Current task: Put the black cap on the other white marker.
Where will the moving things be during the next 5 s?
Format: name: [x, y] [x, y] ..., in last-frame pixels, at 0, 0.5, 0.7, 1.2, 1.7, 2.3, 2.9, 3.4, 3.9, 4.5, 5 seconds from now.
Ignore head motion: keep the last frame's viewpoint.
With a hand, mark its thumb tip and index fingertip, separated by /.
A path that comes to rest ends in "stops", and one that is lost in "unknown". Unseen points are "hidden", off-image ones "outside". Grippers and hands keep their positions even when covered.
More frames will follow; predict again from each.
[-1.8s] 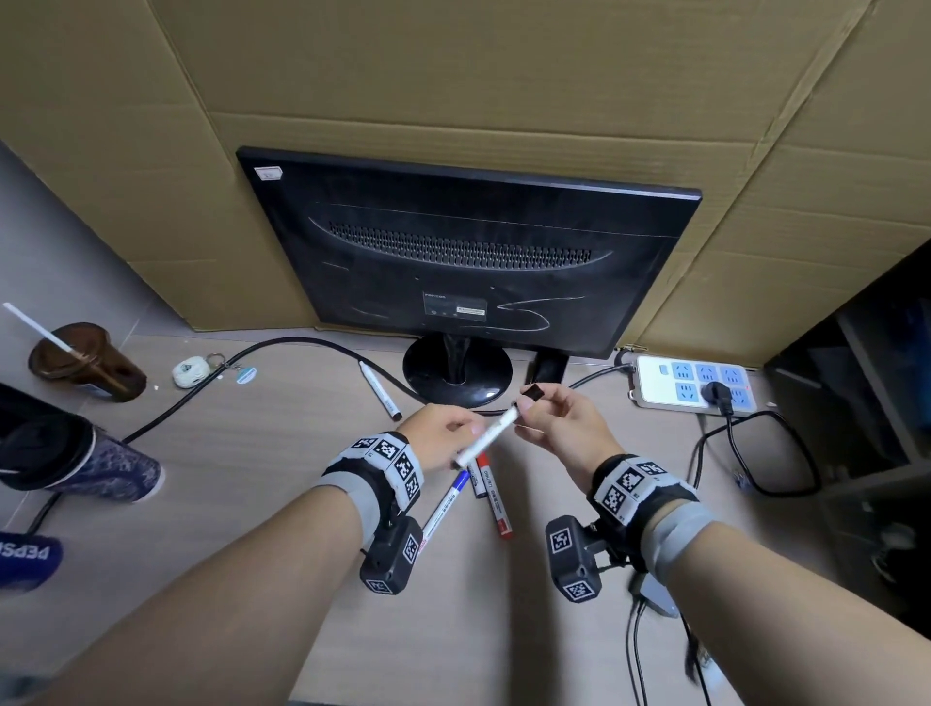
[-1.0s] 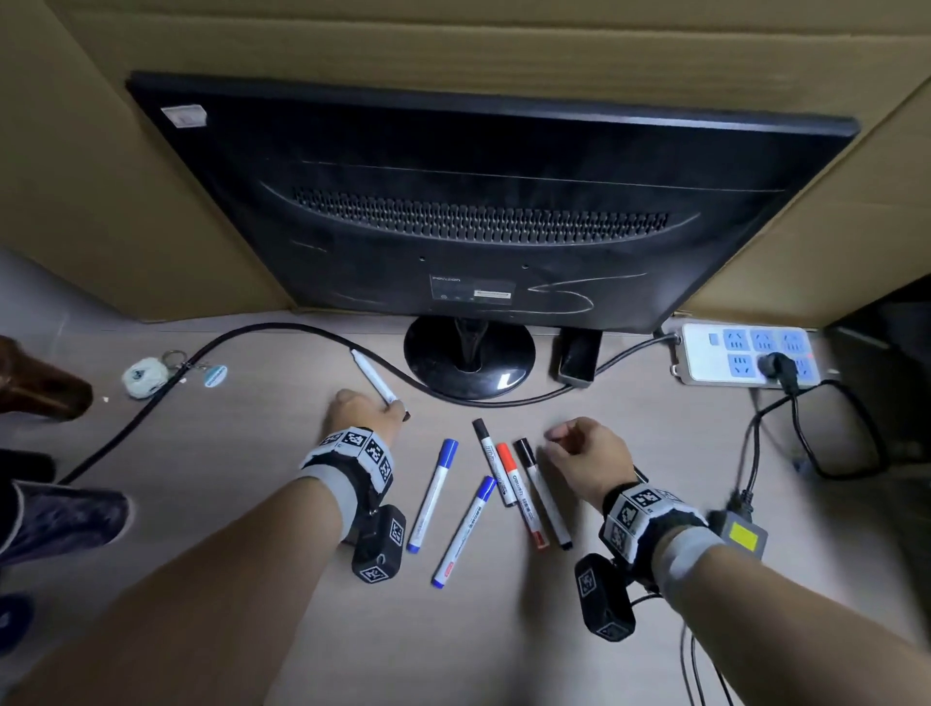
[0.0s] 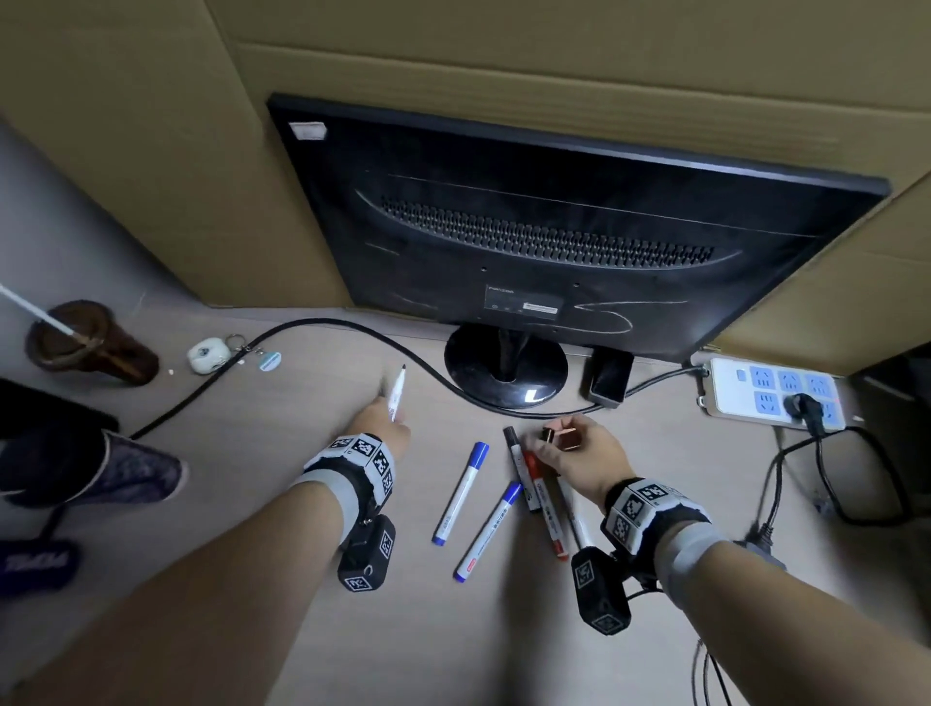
white marker with black cap: [573, 512] [573, 512] [573, 512] [573, 512] [573, 512] [573, 512] [573, 512] [573, 512] [579, 476] hidden hidden
white marker with black tip: [396, 396] [484, 472] [502, 476] [518, 471] [533, 469] [542, 461] [466, 460] [463, 478] [464, 478] [440, 478] [401, 443]
black marker cap: [551, 435] [553, 452] [565, 464] [565, 460] [548, 454] [552, 447] hidden hidden hidden hidden hidden
white marker with blue cap: [460, 493] [460, 493] [460, 493] [460, 493] [460, 493] [460, 493] [460, 493] [469, 478] [466, 478] [442, 472] [411, 447]
white marker with dark blue cap: [487, 531] [487, 531] [487, 531] [487, 531] [487, 531] [487, 531] [487, 531] [487, 531] [487, 531] [444, 480] [425, 452]
white marker with red cap: [547, 505] [547, 505] [547, 505] [547, 505] [547, 505] [547, 505] [547, 505] [547, 505] [547, 505] [567, 454] [532, 447]
left hand: [394, 425]/[397, 408] [467, 453]/[472, 483] [477, 452]/[486, 480] [490, 447]/[501, 472] [521, 441]/[514, 476] [519, 428]/[525, 468] [456, 475]/[455, 462] [458, 508]/[450, 491] [462, 505]/[457, 499] [445, 509]/[442, 504] [408, 485]/[409, 478]
right hand: [529, 446]/[547, 439] [557, 438]/[560, 457] [573, 447]/[572, 472] [580, 465]/[574, 455] [559, 463]/[560, 448] [563, 449]/[565, 451] [586, 460]/[587, 446] [570, 522]/[583, 501] [567, 492]/[571, 496] [551, 461]/[563, 490] [509, 463]/[534, 475]

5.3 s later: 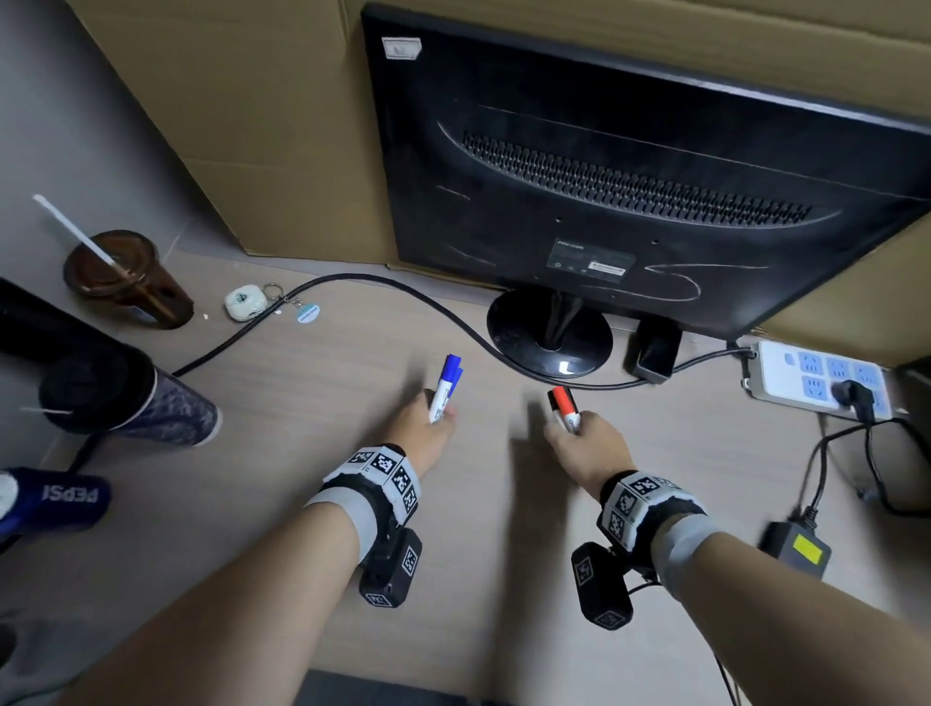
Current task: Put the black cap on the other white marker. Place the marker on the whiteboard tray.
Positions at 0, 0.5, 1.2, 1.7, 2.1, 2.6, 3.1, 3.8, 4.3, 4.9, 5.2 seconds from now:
white marker with black cap: hidden [514, 474] outside hidden hidden hidden hidden hidden hidden hidden hidden
white marker with black tip: [400, 465] [246, 660] outside hidden hidden hidden hidden hidden hidden hidden hidden
white marker with blue cap: [449, 390] [415, 444] outside hidden hidden hidden hidden hidden hidden hidden hidden
white marker with dark blue cap: [442, 393] [399, 407] outside hidden hidden hidden hidden hidden hidden hidden hidden
white marker with red cap: [567, 412] [517, 420] outside hidden hidden hidden hidden hidden hidden hidden hidden
slim marker with dark grey cap: [556, 409] [500, 426] outside hidden hidden hidden hidden hidden hidden hidden hidden
left hand: [452, 417]/[453, 418] [416, 421]/[426, 422] outside unknown
right hand: [549, 423]/[564, 440] [487, 414]/[489, 424] outside unknown

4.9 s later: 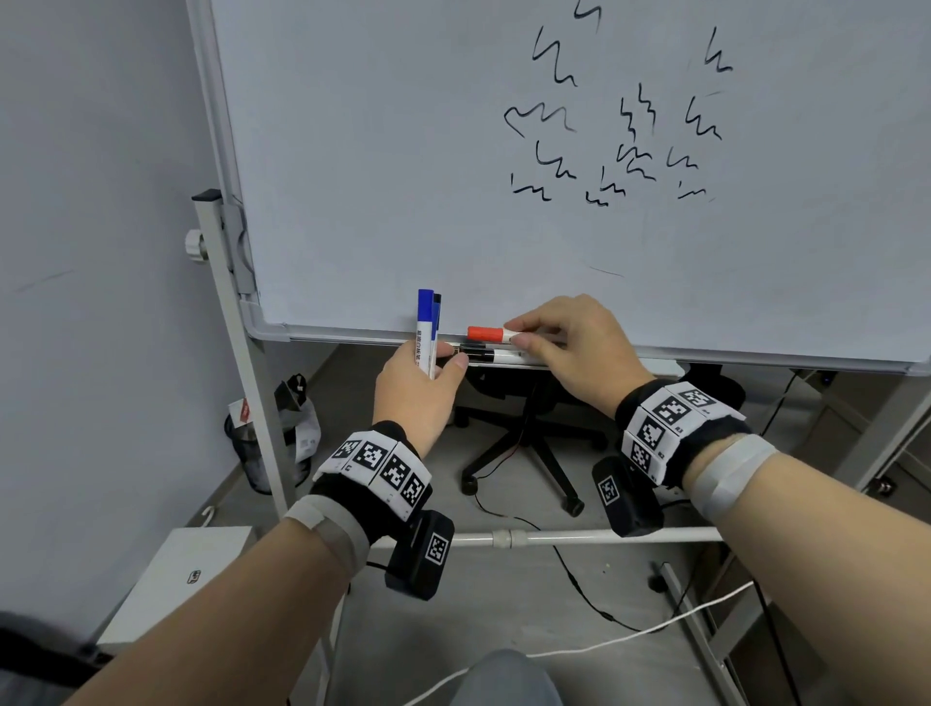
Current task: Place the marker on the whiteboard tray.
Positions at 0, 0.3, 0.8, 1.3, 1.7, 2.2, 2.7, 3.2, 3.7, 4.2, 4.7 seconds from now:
white marker with black tip: [436, 320] [440, 317] [437, 313] [569, 344] [683, 305] [659, 334] [649, 354] [687, 357] stops
white marker with blue cap: hidden hidden hidden [524, 325] [583, 334] [586, 338] [588, 341] [591, 345] [626, 319] [641, 351] [627, 364]
white marker with dark blue cap: [425, 339] [425, 338] [421, 333] [508, 331] [569, 336] [541, 344] [545, 346] [574, 361] [583, 356] [575, 328] [575, 325]
left hand: [459, 350]/[451, 350] [460, 350]/[454, 353] [453, 342]/[449, 346] [551, 330]/[558, 340] [611, 343]/[615, 346] [568, 334]/[569, 357] [572, 337]/[575, 360] [607, 350]/[615, 374] [616, 359]/[630, 380] [583, 325]/[579, 374] [574, 324]/[574, 373]
right hand: [517, 338]/[508, 330] [506, 339]/[497, 329] [522, 326]/[511, 317] [560, 296]/[545, 293] [645, 299]/[633, 276] [636, 342]/[633, 329] [629, 356]/[621, 350] [613, 332]/[596, 332] [642, 312]/[632, 302] [639, 356]/[634, 344] [631, 363]/[621, 355]

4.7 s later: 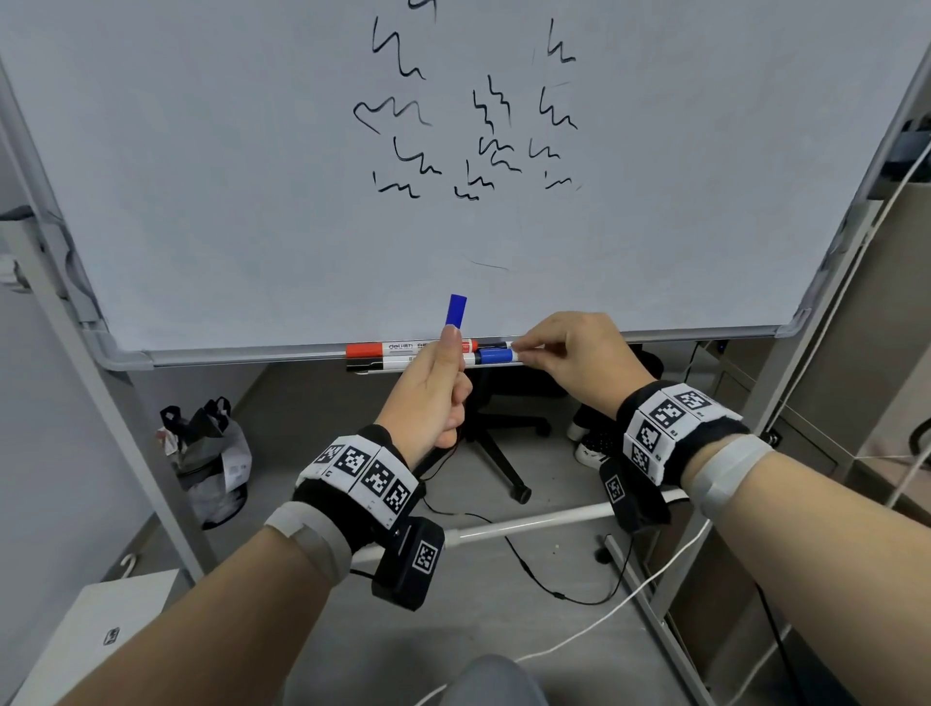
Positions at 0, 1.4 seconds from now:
white marker with dark blue cap: [454, 323] [526, 337]
left hand: [450, 322]/[461, 371] [487, 386]/[503, 385]
right hand: [524, 354]/[515, 347] [517, 335]/[512, 318]

